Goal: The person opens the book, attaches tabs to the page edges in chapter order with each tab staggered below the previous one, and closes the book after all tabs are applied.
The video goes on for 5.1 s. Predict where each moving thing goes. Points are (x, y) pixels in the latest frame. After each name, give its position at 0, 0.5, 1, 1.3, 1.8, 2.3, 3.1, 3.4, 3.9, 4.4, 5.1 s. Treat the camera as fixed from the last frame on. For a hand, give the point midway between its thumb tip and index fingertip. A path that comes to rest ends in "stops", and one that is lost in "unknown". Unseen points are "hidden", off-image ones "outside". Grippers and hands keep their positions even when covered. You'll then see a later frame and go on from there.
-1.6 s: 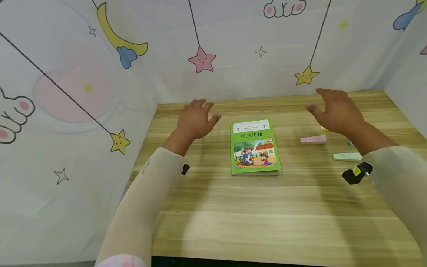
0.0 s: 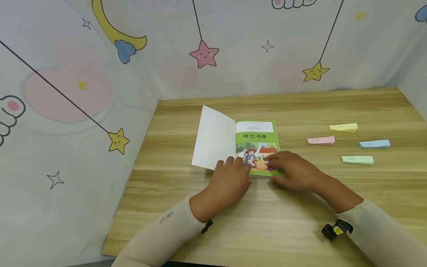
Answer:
pink paper tab: (321, 139) (321, 139) (321, 139) (321, 139) (321, 139) (321, 139) (321, 139) (321, 139) (321, 139) (321, 139) (307, 141)
left hand: (244, 176) (245, 172) (231, 143) (234, 158) (236, 149) (237, 167) (229, 150) (233, 168) (241, 173) (239, 172) (238, 172)
right hand: (264, 170) (270, 170) (270, 163) (273, 170) (271, 158) (274, 170) (276, 174) (277, 175) (292, 151) (305, 141) (305, 140)

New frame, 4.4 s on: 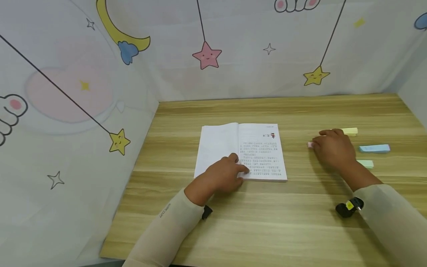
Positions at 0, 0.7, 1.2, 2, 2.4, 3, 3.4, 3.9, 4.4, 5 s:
pink paper tab: (310, 145) (311, 143) (312, 144) (311, 139) (286, 126) (276, 125) (275, 125) (275, 125) stops
right hand: (306, 144) (306, 143) (306, 145) (303, 136) (282, 125) (272, 124) (271, 124) (271, 124) (270, 124) (274, 128)

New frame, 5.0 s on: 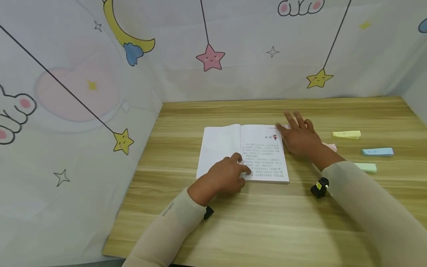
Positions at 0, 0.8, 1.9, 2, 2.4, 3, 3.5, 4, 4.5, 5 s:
pink paper tab: (279, 127) (199, 128) stops
left hand: (242, 175) (245, 175) (235, 157) (236, 165) (245, 173) (232, 148) (243, 172) (237, 159) (243, 164) (241, 169)
right hand: (276, 129) (293, 163) (276, 177) (276, 176) (274, 170) (277, 171) (276, 168) (276, 170) (276, 166) (277, 170)

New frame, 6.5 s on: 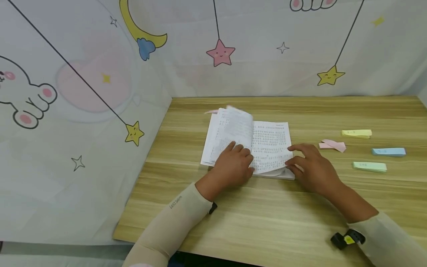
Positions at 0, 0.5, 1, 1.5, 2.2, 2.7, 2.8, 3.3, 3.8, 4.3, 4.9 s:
left hand: (246, 166) (244, 144) (248, 167) (247, 163) (247, 148) (248, 168) (247, 167) (248, 156) (246, 146) (245, 164) (241, 142)
right hand: (284, 167) (281, 161) (284, 164) (283, 167) (285, 164) (283, 169) (282, 168) (285, 166) (277, 169) (278, 168) (277, 173)

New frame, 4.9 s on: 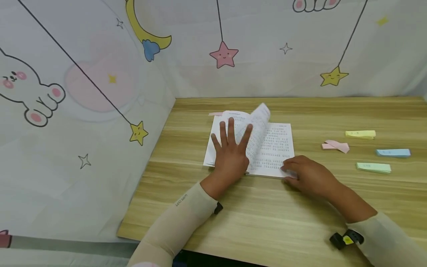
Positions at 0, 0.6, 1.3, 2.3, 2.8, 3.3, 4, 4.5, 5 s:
yellow paper tab: (360, 133) (360, 133) (360, 133) (360, 133) (360, 133) (360, 133) (360, 133) (360, 133) (346, 133)
left hand: (244, 142) (252, 171) (253, 163) (256, 164) (248, 151) (250, 169) stops
right hand: (280, 173) (281, 169) (281, 166) (284, 166) (282, 165) (286, 168) (309, 165) (349, 130) (343, 129)

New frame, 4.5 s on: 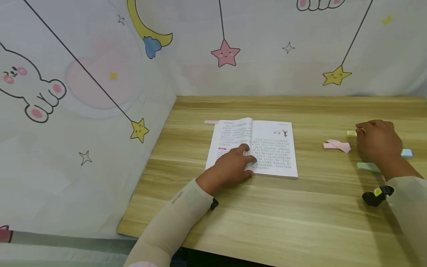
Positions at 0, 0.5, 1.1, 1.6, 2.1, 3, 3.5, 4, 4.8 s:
yellow paper tab: (352, 133) (348, 133) (347, 133) (315, 125) (294, 126) (292, 127) (293, 128) (299, 129) (299, 129)
left hand: (250, 166) (250, 167) (250, 167) (250, 166) (250, 166) (250, 166) (250, 166) (253, 167) (249, 149)
right hand: (351, 130) (345, 130) (345, 131) (310, 123) (289, 125) (285, 127) (285, 128) (293, 129) (286, 167)

